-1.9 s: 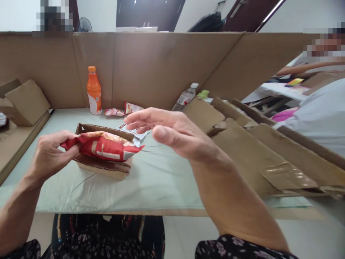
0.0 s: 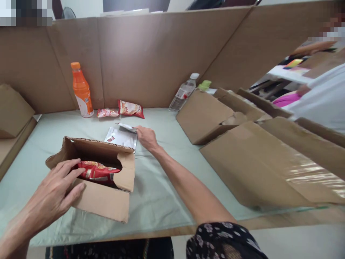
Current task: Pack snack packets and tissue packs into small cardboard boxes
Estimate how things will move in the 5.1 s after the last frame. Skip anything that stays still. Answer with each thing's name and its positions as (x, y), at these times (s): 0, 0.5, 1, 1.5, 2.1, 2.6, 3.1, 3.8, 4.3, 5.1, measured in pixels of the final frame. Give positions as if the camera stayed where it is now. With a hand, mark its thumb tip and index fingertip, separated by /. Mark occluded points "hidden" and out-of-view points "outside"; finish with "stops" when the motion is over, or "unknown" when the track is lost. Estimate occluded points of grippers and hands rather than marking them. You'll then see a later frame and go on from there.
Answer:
small cardboard box: (97, 175) (93, 181) (93, 181) (92, 186) (91, 187) (94, 180) (96, 178) stops
white Super Meal pouch: (127, 129) (130, 122) (97, 148) (87, 159) (89, 165) (98, 165) stops
left hand: (82, 184)/(85, 171) (83, 183)/(87, 173) (83, 182)/(86, 171) (82, 184)/(86, 174) (80, 181)/(81, 166) (80, 179)/(86, 168) (81, 178)/(85, 168) stops
right hand: (137, 130)/(132, 130) (155, 137)/(151, 134) (125, 149)/(117, 147) (117, 156)/(107, 153) (102, 171)/(98, 170) (141, 148)/(135, 147) (133, 150)/(131, 145) (128, 140)/(131, 137) (123, 146)/(126, 140) (125, 142)/(127, 137)

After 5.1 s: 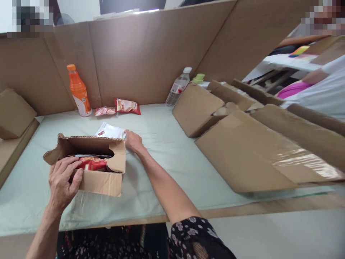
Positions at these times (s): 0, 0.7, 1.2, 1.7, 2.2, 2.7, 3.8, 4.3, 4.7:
white Super Meal pouch: (111, 132) (110, 132) (111, 131) (110, 133) (122, 129) (87, 142) (82, 139) (74, 156) (76, 156)
right hand: (122, 139)/(124, 134) (120, 142)/(123, 137) (117, 146)/(117, 137) (117, 144)/(118, 141) (146, 120)/(148, 122) (113, 129)/(116, 132) (113, 135)/(115, 137) (99, 162)/(93, 163) (97, 167)/(92, 171)

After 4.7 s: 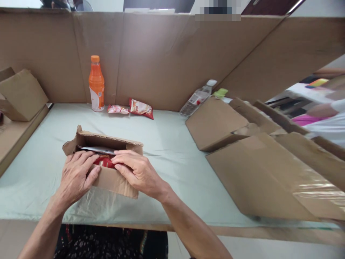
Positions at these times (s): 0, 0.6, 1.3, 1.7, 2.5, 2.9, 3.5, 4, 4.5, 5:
small cardboard box: (107, 163) (106, 161) (104, 160) (102, 158) (104, 157) (106, 161) (106, 164) (107, 162) (112, 161) (112, 157)
white Super Meal pouch: (98, 150) (106, 152) stops
left hand: (98, 165)/(100, 157) (99, 165)/(100, 156) (98, 165)/(100, 156) (97, 164)/(99, 156) (98, 164)/(100, 157) (101, 168)/(102, 160) (102, 169)/(103, 161) (78, 160)/(58, 142) (88, 176)/(89, 157) (83, 158)/(78, 141)
right hand: (115, 164)/(109, 167) (118, 160)/(113, 162) (124, 163)/(116, 161) (125, 163)/(117, 163) (124, 164)/(117, 163) (125, 164)/(119, 164) (137, 163)/(131, 164) (134, 154)/(126, 146) (132, 144)/(127, 136) (149, 152)/(130, 151)

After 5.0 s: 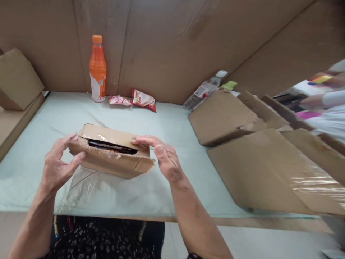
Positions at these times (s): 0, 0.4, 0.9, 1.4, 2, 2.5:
small cardboard box: (112, 150) (109, 147) (143, 140) (205, 110) (194, 116) (194, 116)
left hand: (82, 151)/(77, 133) (88, 152)/(90, 134) (121, 141)/(123, 123) unknown
right hand: (155, 146)/(133, 144) (129, 170)/(124, 143) (158, 164)/(157, 141) (203, 121)/(214, 111) (168, 157)/(162, 151) (101, 153)/(98, 144)

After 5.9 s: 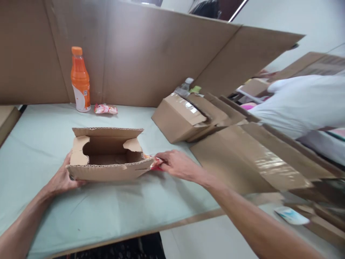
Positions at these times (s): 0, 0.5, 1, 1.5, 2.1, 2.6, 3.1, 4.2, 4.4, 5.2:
small cardboard box: hidden (113, 157) (113, 162) (115, 164) (105, 166) (105, 163) hidden (106, 164) stops
red snack bag with picture: (155, 163) (155, 170) (180, 156) (154, 138) (101, 170) (108, 173) (108, 173) hidden hidden hidden
small pink snack packet: (106, 109) (106, 109) (106, 109) (106, 109) (106, 109) (106, 109) (102, 109) (124, 120) (110, 160) hidden
right hand: (160, 163)/(156, 165) (151, 179)/(144, 160) (176, 152)/(176, 150) (141, 154)/(140, 141) (114, 170)/(103, 169) (135, 112)/(129, 114) (109, 117)/(106, 106) (136, 141)/(132, 139) (122, 149)/(114, 156) (120, 163)/(111, 153)

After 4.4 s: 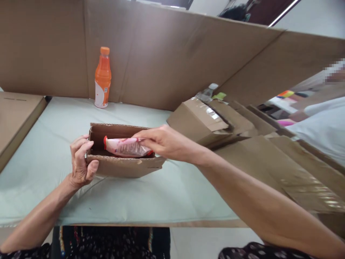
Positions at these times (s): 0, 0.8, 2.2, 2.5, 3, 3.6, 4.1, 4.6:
small cardboard box: (124, 151) (124, 150) (123, 154) (131, 149) (224, 172) (234, 163) stops
left hand: (95, 162)/(94, 144) (96, 153)/(95, 133) (96, 157)/(96, 143) (107, 150)/(107, 137) (195, 151)/(191, 132) (184, 183)/(190, 173) (150, 218)/(156, 201) (135, 214)/(136, 189)
right hand: (140, 140)/(131, 146) (138, 150)/(129, 142) (142, 167)/(136, 144) (150, 163)/(148, 142) (245, 196)/(267, 183) (245, 199)/(286, 194) (155, 162)/(156, 149) (141, 214)/(134, 192)

